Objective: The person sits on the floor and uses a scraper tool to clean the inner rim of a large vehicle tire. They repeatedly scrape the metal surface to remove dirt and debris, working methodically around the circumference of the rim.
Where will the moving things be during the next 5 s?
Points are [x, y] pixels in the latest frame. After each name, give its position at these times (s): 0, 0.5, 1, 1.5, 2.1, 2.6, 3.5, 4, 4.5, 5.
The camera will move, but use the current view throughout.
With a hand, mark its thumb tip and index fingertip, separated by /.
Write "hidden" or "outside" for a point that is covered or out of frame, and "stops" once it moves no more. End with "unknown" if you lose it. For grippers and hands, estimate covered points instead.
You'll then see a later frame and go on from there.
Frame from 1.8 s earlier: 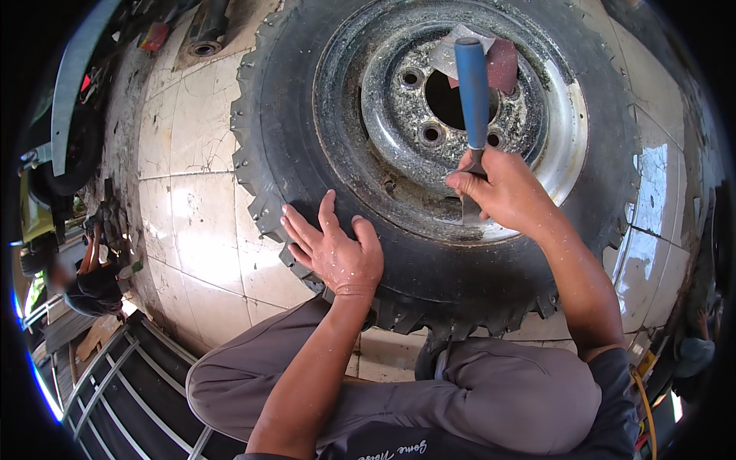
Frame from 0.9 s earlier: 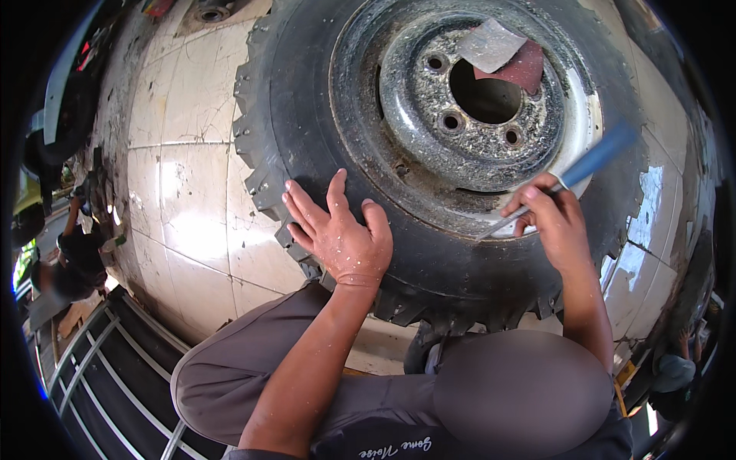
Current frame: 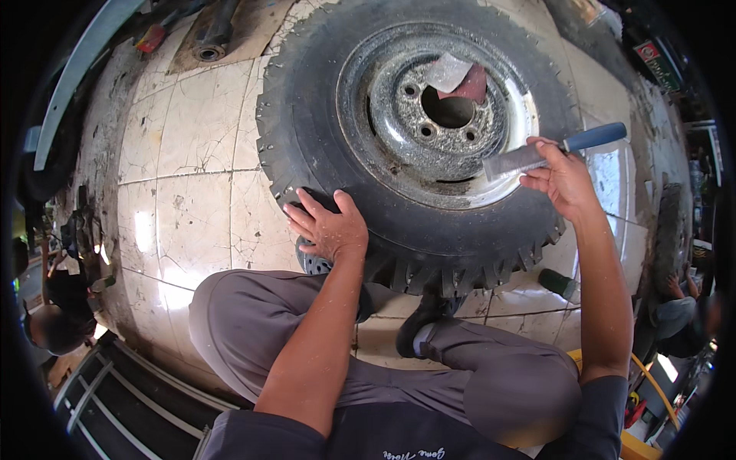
blue-handled metal scraper: [568, 145] [546, 157] [514, 149] [526, 166] [536, 179] [500, 166] [489, 148] [478, 157] [485, 155] [475, 155]
right hand: [539, 145]/[529, 142] [520, 155]/[513, 162] [495, 153]/[490, 167] [502, 165]/[495, 171] [511, 171]/[506, 173] [463, 176]/[467, 172] [446, 153]/[458, 162] [440, 169]/[444, 168] [449, 161]/[446, 157] [447, 165]/[444, 169]

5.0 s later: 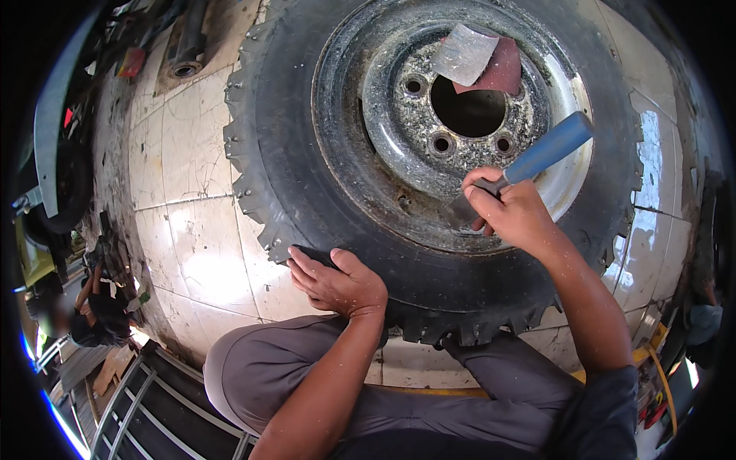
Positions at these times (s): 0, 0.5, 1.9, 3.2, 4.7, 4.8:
blue-handled metal scraper: [511, 175] [507, 177] [504, 176] [439, 135] [567, 213] [562, 213]
right hand: [473, 191]/[469, 194] [466, 195]/[464, 199] [457, 193]/[456, 194] [419, 185]/[446, 183] [539, 201]/[533, 208] [541, 196]/[534, 205]

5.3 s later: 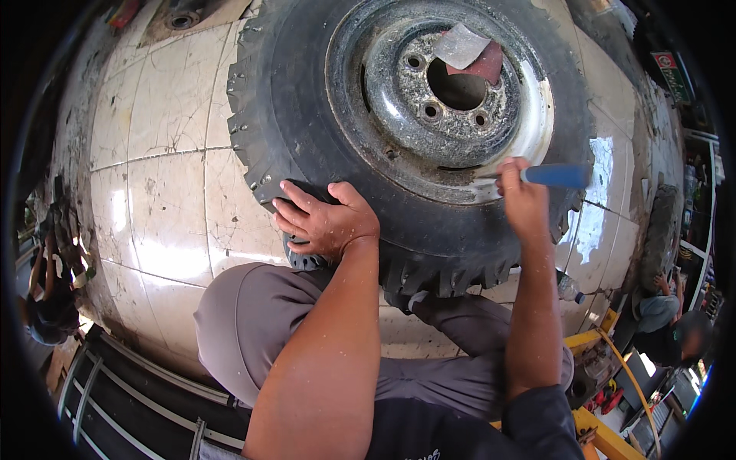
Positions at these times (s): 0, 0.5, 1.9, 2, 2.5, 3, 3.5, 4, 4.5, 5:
blue-handled metal scraper: [528, 176] [532, 172] [535, 192] [532, 191] [540, 181] [548, 168] [556, 170] [541, 158] [552, 166] [551, 163]
right hand: [506, 156]/[500, 169] [510, 157]/[501, 168] [514, 174]/[503, 174] [511, 175]/[500, 175] [507, 172]/[505, 170] [519, 158]/[514, 157] [525, 157]/[521, 155] [516, 151]/[513, 150] [525, 153]/[520, 151] [524, 152]/[517, 150]

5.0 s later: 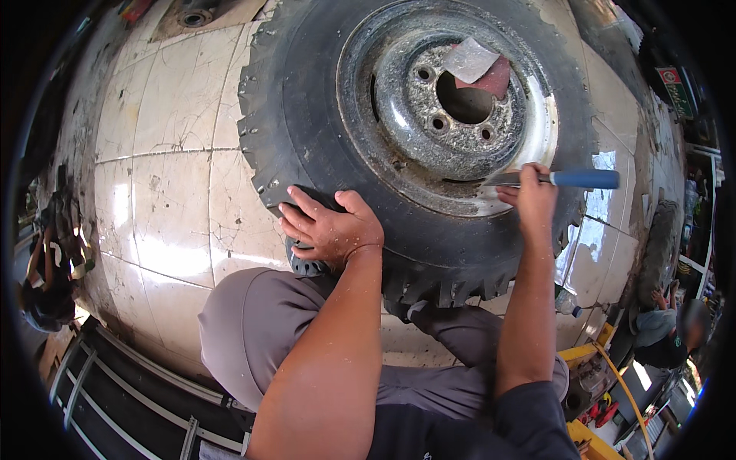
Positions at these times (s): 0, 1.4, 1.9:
right hand: [527, 167]/[520, 165] [519, 168]/[515, 167] [512, 174]/[504, 172]

